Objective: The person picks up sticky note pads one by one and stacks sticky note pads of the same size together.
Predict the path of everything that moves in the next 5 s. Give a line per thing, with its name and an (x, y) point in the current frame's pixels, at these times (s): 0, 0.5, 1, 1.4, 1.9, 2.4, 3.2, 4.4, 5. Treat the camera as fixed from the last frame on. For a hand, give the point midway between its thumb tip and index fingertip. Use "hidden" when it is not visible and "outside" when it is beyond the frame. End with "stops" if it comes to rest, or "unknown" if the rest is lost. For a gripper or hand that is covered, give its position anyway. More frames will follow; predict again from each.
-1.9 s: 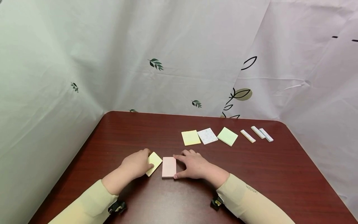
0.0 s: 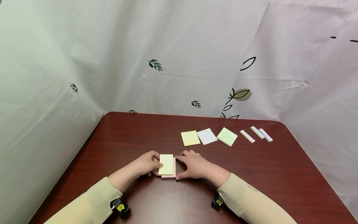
left hand: (158, 165) (161, 164) (162, 164) (163, 164) (162, 164) (163, 164) (160, 156) (157, 158) (157, 160)
right hand: (172, 169) (172, 170) (173, 170) (173, 170) (172, 169) (171, 168) (173, 167) (213, 161) (210, 158)

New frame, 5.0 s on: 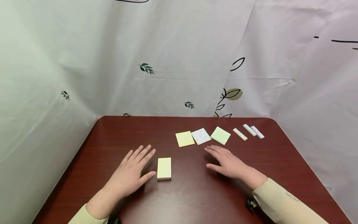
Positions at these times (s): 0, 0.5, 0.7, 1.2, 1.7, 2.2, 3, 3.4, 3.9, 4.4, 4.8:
yellow square sticky note pad: (185, 139) (185, 139) (185, 139) (185, 139) (185, 139) (184, 138) (183, 147) (189, 162) (190, 168) stops
right hand: (204, 158) (186, 141) (182, 137) (183, 138) (184, 139) (183, 138) (183, 142) (189, 157) (191, 163) stops

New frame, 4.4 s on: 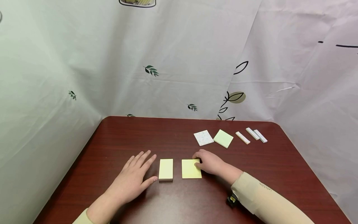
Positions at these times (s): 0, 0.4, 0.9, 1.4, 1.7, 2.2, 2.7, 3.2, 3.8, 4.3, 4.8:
right hand: (193, 164) (193, 164) (194, 171) (192, 177) (194, 177) (197, 174) (195, 161) (193, 167) (189, 168) (190, 167) (203, 158)

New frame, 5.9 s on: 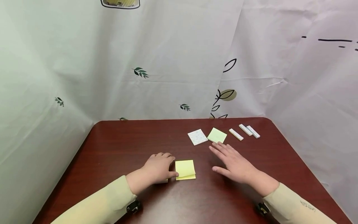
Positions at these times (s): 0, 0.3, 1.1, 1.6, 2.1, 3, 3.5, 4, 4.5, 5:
left hand: (174, 168) (174, 171) (174, 174) (174, 175) stops

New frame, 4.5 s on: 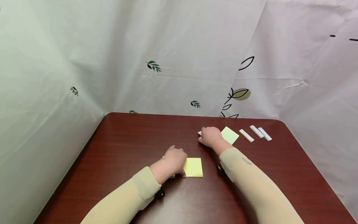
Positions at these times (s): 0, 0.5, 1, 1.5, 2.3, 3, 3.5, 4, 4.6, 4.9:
green square sticky note pad with white printed back: (208, 136) (210, 134) (211, 132) (214, 142) (216, 165) (216, 168) (216, 168) (216, 166) (215, 160) (218, 161)
right hand: (202, 137) (205, 135) (207, 132) (207, 143) (211, 170) (213, 175) (214, 175) (217, 174) (219, 165) (221, 161)

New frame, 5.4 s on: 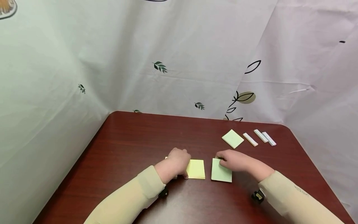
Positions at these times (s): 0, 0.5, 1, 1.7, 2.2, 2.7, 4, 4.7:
green square sticky note pad with white printed back: (222, 170) (220, 170) (219, 170) (219, 170) (219, 170) (220, 170) (201, 167) (199, 168)
right hand: (218, 164) (213, 165) (214, 169) (221, 170) (222, 170) (223, 168) (201, 164) (199, 165)

